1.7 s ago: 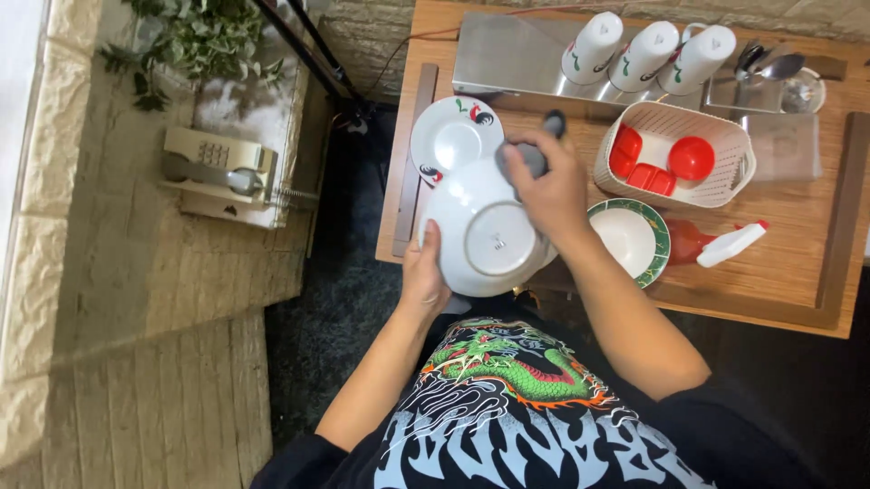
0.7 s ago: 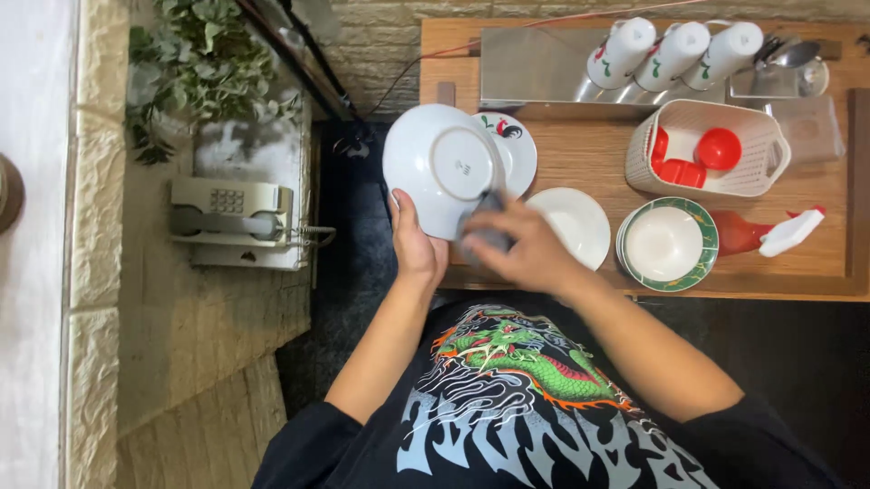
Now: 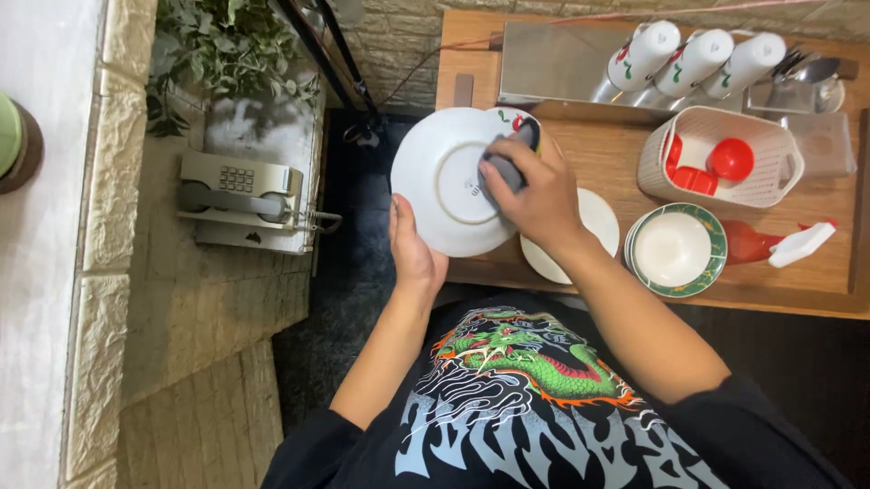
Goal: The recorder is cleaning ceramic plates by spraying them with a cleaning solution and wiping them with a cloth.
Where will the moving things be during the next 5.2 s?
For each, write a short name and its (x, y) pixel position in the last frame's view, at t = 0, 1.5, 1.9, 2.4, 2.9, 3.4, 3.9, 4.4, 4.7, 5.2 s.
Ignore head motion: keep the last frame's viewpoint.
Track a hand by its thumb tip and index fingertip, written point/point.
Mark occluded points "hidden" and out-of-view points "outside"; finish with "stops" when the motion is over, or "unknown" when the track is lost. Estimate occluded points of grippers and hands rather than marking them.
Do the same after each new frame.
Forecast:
white plate with floral print: (457, 182) (559, 256) (558, 252) (557, 249) (556, 249) (561, 245) (575, 244) stops
gray and yellow cloth: (508, 163) (479, 229) stops
red-rimmed rooster plate: (508, 122) (508, 122) (508, 122) (508, 122) (508, 122) (508, 122) (498, 160) (498, 165) (500, 168) (564, 175)
left hand: (393, 197)/(413, 171) (518, 247)/(511, 245) (515, 245)/(506, 241) (516, 241)/(505, 239) (514, 241)/(501, 242) (493, 214)/(486, 213) (461, 186)/(451, 171) (459, 188)/(446, 172) (453, 186)/(444, 177) (456, 168)/(484, 170)
right hand: (484, 175)/(491, 155) (581, 276)/(584, 262) (578, 274)/(594, 272) (575, 273)/(606, 273) (572, 271)/(607, 280) (568, 264)/(591, 269) (522, 191)/(543, 171) (520, 199)/(539, 179) (521, 197)/(539, 176) (574, 201)/(590, 194)

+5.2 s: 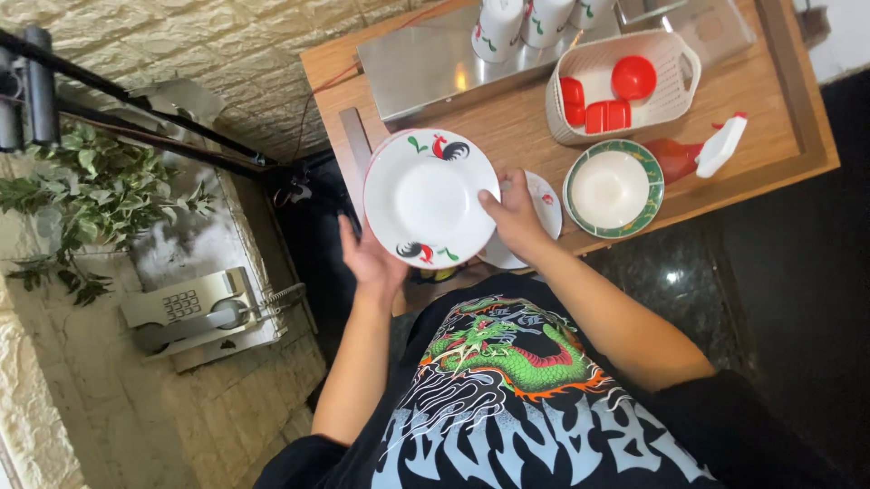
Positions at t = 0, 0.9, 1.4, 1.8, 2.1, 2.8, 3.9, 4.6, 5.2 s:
red-rimmed rooster plate: (431, 198) (555, 212) (557, 231) (551, 237) (536, 231) (514, 221) stops
red spray bottle with white trigger: (691, 155) (691, 155) (708, 203) (641, 258) (624, 258) (599, 255) (598, 252) (599, 246) (601, 240)
left hand: (348, 217)/(378, 204) (514, 213)/(544, 201) (520, 236)/(543, 212) (519, 239)/(530, 210) (499, 227)/(518, 201) (460, 219)/(498, 189) (446, 218)/(496, 179) (444, 221)/(487, 186) (446, 222)/(493, 188)
right hand: (479, 194)/(492, 180) (662, 203)/(731, 171) (691, 210)/(689, 179) (612, 272)/(610, 261) (591, 268)/(591, 260) (568, 265)/(563, 256) (565, 259)/(567, 251) (564, 251)/(561, 241) (566, 244)/(569, 236)

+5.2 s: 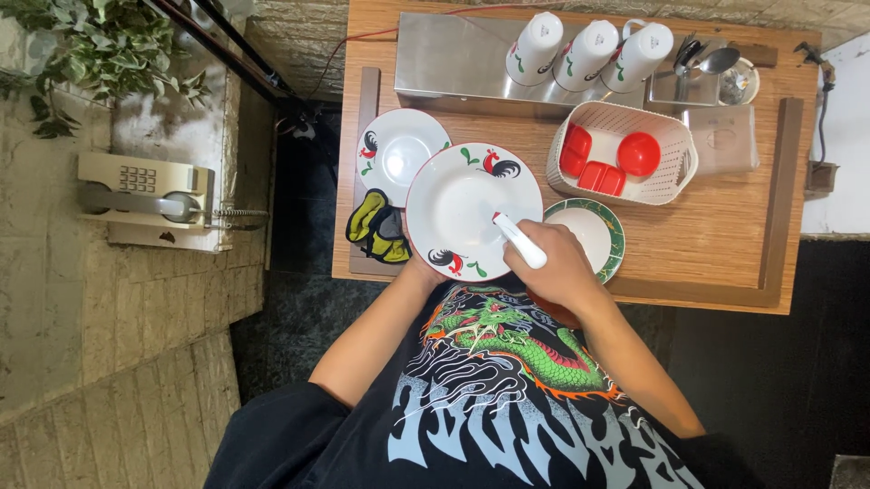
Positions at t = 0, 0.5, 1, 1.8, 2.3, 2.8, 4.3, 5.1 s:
gray and yellow cloth: (378, 228) (378, 228) (378, 228) (378, 228) (378, 228) (368, 205) (374, 234) (375, 234)
red-rimmed rooster plate: (474, 212) (479, 214) (521, 232) (539, 255) (411, 222) (273, 235) (298, 236) (293, 232)
red spray bottle with white trigger: (536, 255) (536, 264) (681, 242) (640, 237) (644, 226) stops
left hand: (409, 192)/(466, 177) (412, 192)/(470, 177) (484, 215)/(527, 211) (500, 235)/(541, 225) (383, 229)/(419, 213) (255, 238)/(287, 215) (273, 252)/(298, 233) (266, 246)/(295, 228)
right hand: (505, 249)/(512, 244) (504, 258)/(509, 253) (667, 218)/(708, 197) (611, 240)/(667, 212) (517, 257)/(517, 242) (380, 230)/(354, 207) (383, 234)/(395, 222) (386, 241)/(387, 212)

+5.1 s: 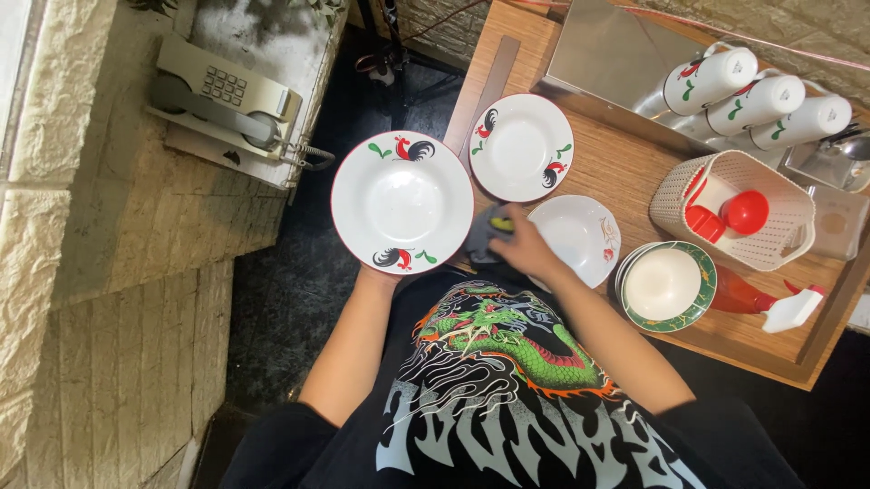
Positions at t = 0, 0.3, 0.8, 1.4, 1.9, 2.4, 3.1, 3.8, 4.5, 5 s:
gray and yellow cloth: (489, 234) (577, 225) (584, 253) (606, 210) (581, 241) (597, 270) (570, 264) (610, 204) (612, 212) (589, 270)
red-rimmed rooster plate: (402, 202) (448, 201) (593, 227) (665, 255) (647, 243) (644, 239) (630, 246) (654, 263) (657, 254) (658, 248)
left hand: (371, 210)/(404, 198) (414, 193)/(457, 181) (566, 218)/(594, 219) (630, 226)/(663, 214) (620, 238)/(648, 232) (618, 235)/(649, 233) (605, 256)/(630, 240) (642, 243)/(669, 232) (613, 219)/(656, 216) (635, 233)/(659, 220)
right hand: (493, 242)/(502, 212) (592, 238)/(609, 193) (595, 299)/(591, 259) (672, 274)/(690, 231) (641, 305)/(647, 259) (672, 335)/(672, 294) (638, 328)/(646, 287) (675, 275)/(700, 233) (685, 269)/(718, 229) (664, 331)/(658, 291)

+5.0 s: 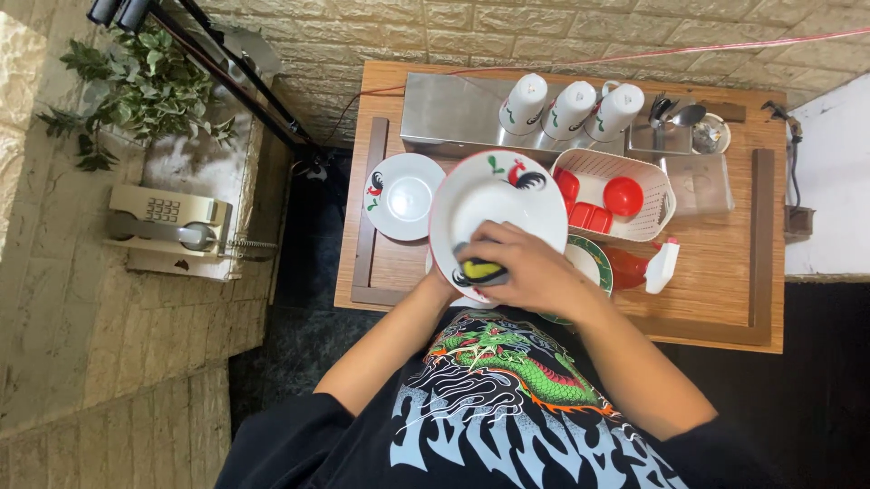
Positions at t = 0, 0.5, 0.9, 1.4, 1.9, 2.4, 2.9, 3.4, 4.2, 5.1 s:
gray and yellow cloth: (480, 266) (482, 256) (503, 212) (508, 199) (521, 206) (548, 264) (585, 291) (593, 261) (465, 259) (457, 249)
red-rimmed rooster plate: (498, 225) (475, 212) (478, 227) (476, 219) (502, 234) (514, 229) (553, 247) (537, 287) (473, 247) (380, 215)
left hand: (469, 219)/(492, 203) (492, 245)/(500, 223) (482, 238)/(494, 221) (477, 226)/(482, 194) (483, 228)/(503, 204) (480, 218)/(512, 207) (553, 281)/(555, 260) (541, 287)/(538, 259) (448, 252)/(460, 239) (327, 218)/(356, 196)
right hand: (486, 288)/(462, 256) (483, 279)/(466, 245) (498, 247)/(493, 202) (509, 231)/(496, 186) (518, 233)/(511, 189) (529, 292)/(519, 256) (563, 321)/(550, 286) (589, 289)/(575, 253) (472, 283)/(447, 250) (475, 223)/(458, 204)

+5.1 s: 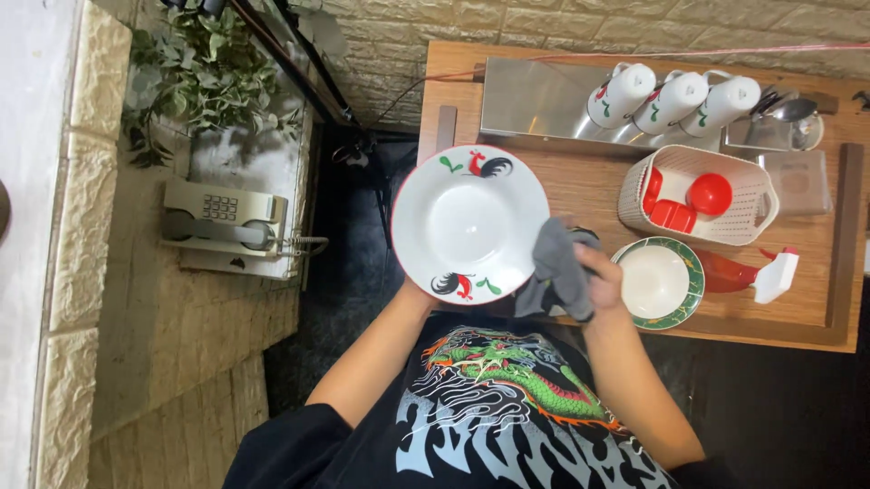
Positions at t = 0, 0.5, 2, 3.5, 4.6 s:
gray and yellow cloth: (560, 269) (561, 263) (494, 247) (508, 220) (490, 230)
red-rimmed rooster plate: (470, 224) (504, 210) (488, 281) (477, 251) (435, 253)
left hand: (415, 225)/(443, 201) (428, 182)/(459, 176) (519, 230)/(521, 209) (517, 255)/(518, 225) (501, 269)/(493, 222)
right hand: (587, 246)/(559, 218) (558, 251)/(564, 230) (491, 254)/(489, 232) (503, 186)/(501, 175) (483, 205)/(484, 193)

